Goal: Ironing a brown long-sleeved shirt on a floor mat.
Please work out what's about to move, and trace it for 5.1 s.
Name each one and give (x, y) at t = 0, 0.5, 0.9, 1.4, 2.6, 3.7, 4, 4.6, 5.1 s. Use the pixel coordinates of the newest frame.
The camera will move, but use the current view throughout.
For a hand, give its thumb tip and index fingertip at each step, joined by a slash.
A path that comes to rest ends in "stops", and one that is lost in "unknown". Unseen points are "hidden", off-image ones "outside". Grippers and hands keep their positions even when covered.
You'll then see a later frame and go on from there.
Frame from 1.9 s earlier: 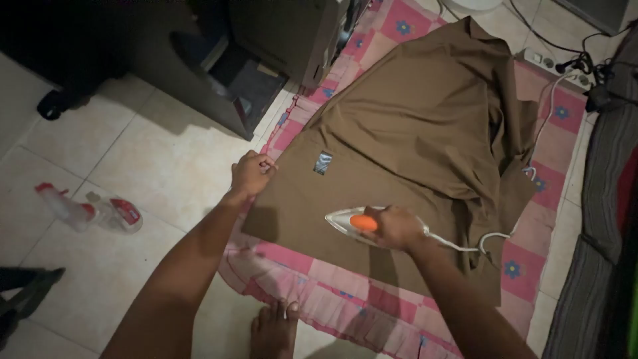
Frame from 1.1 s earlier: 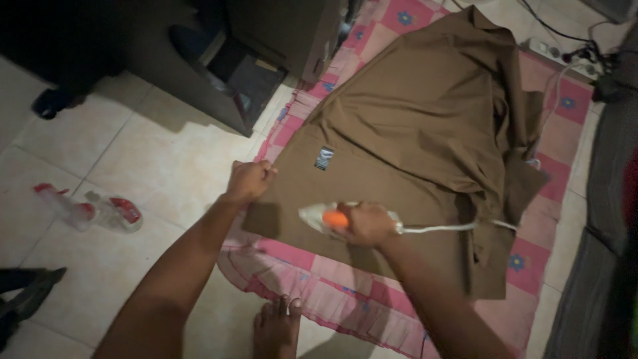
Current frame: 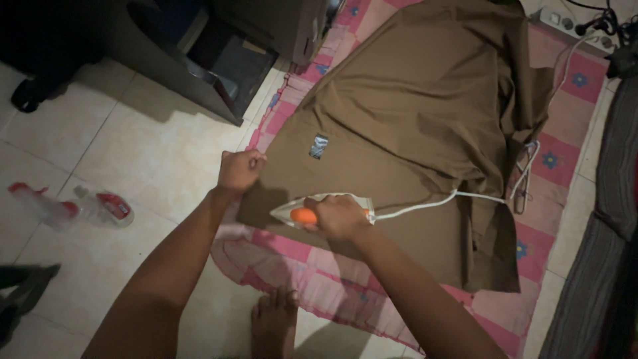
white and orange electric iron: (315, 213) (375, 231) (427, 238) (412, 213) (352, 177) (385, 168) (390, 174) (341, 158) (334, 158)
left hand: (265, 159)/(261, 161) (264, 157)/(259, 163) (263, 158)/(258, 162) (261, 157)/(258, 161) (264, 158)/(257, 164) (323, 155)/(315, 149) (309, 163)/(302, 164) (283, 117)/(279, 119) (281, 119)/(279, 119)
right hand: (306, 231)/(307, 212) (365, 247)/(369, 227) (422, 243)/(428, 225) (405, 208)/(421, 197) (339, 176)/(350, 160) (381, 160)/(396, 160) (383, 171)/(400, 160) (329, 157)/(343, 144) (326, 163)/(333, 144)

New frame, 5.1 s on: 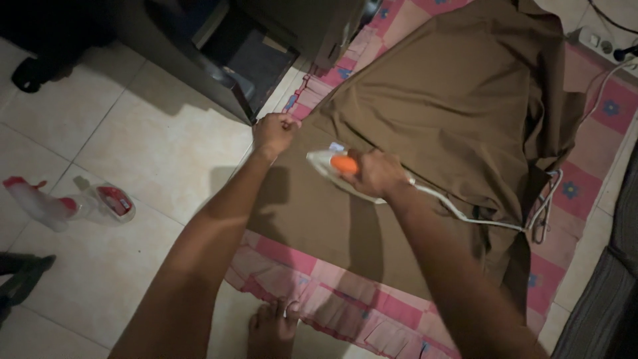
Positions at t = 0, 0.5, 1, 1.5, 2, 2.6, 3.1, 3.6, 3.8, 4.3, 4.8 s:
white and orange electric iron: (349, 173) (351, 212) (357, 189) (362, 186) (359, 184) (354, 175) (351, 177) (349, 203) (356, 234) (394, 259) (397, 260)
brown shirt: (429, 155) (414, 163) (427, 157) (423, 160) (418, 159) (417, 157) (417, 158) (428, 156) (425, 159) stops
left hand: (297, 126)/(295, 126) (293, 137)/(284, 140) (295, 139)/(284, 144) (291, 147)/(283, 149) (290, 146)/(278, 150) (281, 152)/(280, 152) (278, 146)/(269, 151) (278, 146)/(273, 149) (279, 145)/(275, 145) (319, 186)/(332, 166) (318, 156)/(333, 132)
right hand: (341, 178)/(350, 157) (349, 219)/(354, 200) (348, 193)/(358, 174) (352, 182)/(365, 168) (351, 180)/(365, 168) (343, 170)/(357, 164) (341, 174)/(354, 158) (342, 213)/(351, 192) (346, 252)/(354, 228) (386, 262)/(394, 245) (389, 263)/(400, 248)

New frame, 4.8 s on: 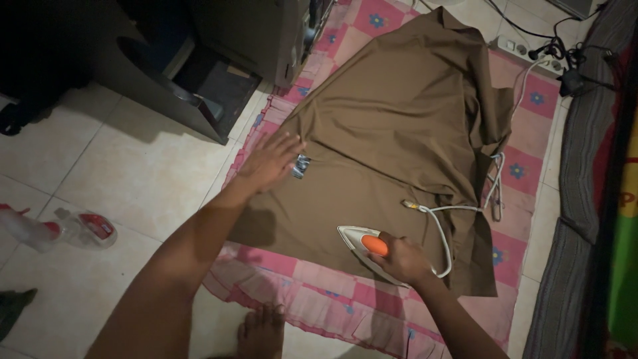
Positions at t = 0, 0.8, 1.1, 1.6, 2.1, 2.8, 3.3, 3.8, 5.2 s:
white and orange electric iron: (375, 252) (373, 230) (350, 230) (317, 219) (392, 220) outside (594, 283) (591, 298) (610, 296)
brown shirt: (387, 156) (387, 156) (387, 156) (379, 159) (381, 161) (405, 160) (405, 160) (405, 160) (427, 118)
left hand: (291, 162)/(302, 139) (281, 152)/(281, 124) (252, 187)/(242, 177) (239, 194)/(230, 195) (240, 191)/(230, 187) (235, 186)/(221, 175) (316, 209)/(322, 191) (375, 263)/(391, 245) (364, 13)/outside
right hand: (367, 255)/(377, 240) (367, 232)/(376, 212) (344, 239)/(350, 221) (306, 219)/(318, 204) (381, 210)/(399, 205) outside (572, 288)/(578, 288) (555, 298)/(562, 304) outside/(623, 178)

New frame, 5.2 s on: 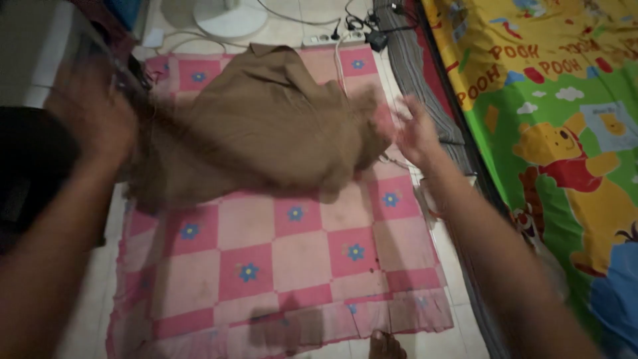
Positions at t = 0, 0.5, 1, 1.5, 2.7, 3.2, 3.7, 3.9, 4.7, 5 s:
brown shirt: (261, 135) (266, 116) (265, 121) (271, 138) (271, 139) (269, 130) (278, 134) (280, 141) (268, 7) outside
left hand: (117, 98)/(107, 76) (256, 193)/(257, 185) (281, 169)/(276, 166) (293, 240)/(291, 243) (177, 175)/(158, 157) (156, 163)/(159, 160) (71, 143)/(64, 131) (13, 156)/(2, 149) outside outside
right hand: (410, 100)/(397, 100) (347, 177)/(344, 180) (349, 155)/(347, 156) (341, 241)/(344, 240) (356, 230)/(351, 229) (387, 186)/(387, 173) (543, 136)/(539, 134) (580, 116)/(568, 117) outside (456, 55)/(454, 41)

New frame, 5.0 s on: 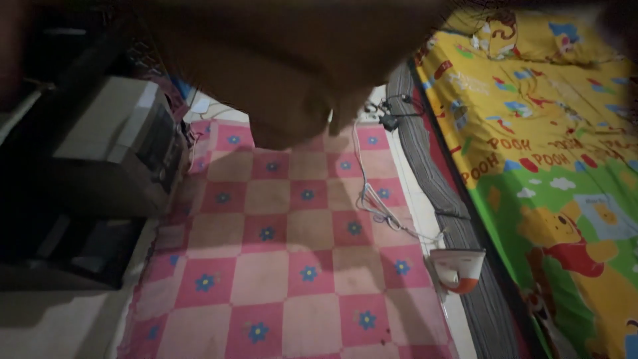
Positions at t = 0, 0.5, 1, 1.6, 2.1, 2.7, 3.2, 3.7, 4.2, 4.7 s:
brown shirt: (294, 60) (279, 182) (281, 189) (286, 188) (285, 192) (292, 192) (296, 191) (304, 193) (301, 195) (300, 187)
left hand: (92, 30)/(89, 39) (182, 256)/(192, 250) (221, 284)/(219, 273) (359, 178)/(364, 165) (416, 159)/(417, 119) (391, 213)/(389, 215) (361, 261)/(361, 247) (229, 275)/(228, 270) (237, 273)/(237, 259) (363, 175)/(351, 157)
right hand: (464, 135)/(461, 123) (390, 279)/(375, 269) (382, 300)/(377, 289) (391, 297)/(383, 290) (389, 305)/(384, 298) (399, 298)/(396, 291) (402, 297)/(402, 292) (406, 306)/(403, 298) (412, 304)/(407, 297) (412, 300)/(408, 294)

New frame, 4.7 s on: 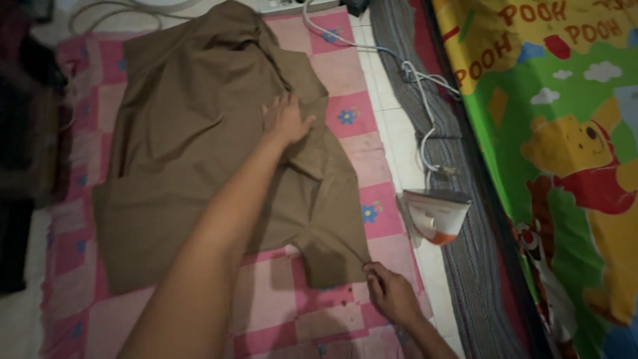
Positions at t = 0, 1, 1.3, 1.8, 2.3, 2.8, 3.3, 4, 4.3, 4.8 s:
white and orange electric iron: (436, 215) (436, 215) (436, 215) (436, 215) (436, 215) (436, 215) (436, 215) (436, 215) (432, 225) (380, 245)
brown shirt: (219, 150) (233, 160) (238, 161) (232, 170) stops
left hand: (311, 119)/(294, 93) (325, 110)/(311, 88) (308, 124)/(308, 113) (320, 295)/(317, 277) (313, 290)/(316, 284) (315, 298)/(311, 292) (312, 280)/(303, 280) (311, 277)/(301, 279) (311, 280)/(301, 273) (312, 279)/(304, 279)
right hand: (370, 277)/(367, 269) (381, 268)/(389, 256) (375, 272)/(386, 261) (380, 279)/(384, 274) (367, 288)/(371, 274) (366, 296)/(368, 289) (369, 272)/(375, 256) (397, 257)/(421, 257) (426, 235)/(436, 233) (384, 233)/(398, 233)

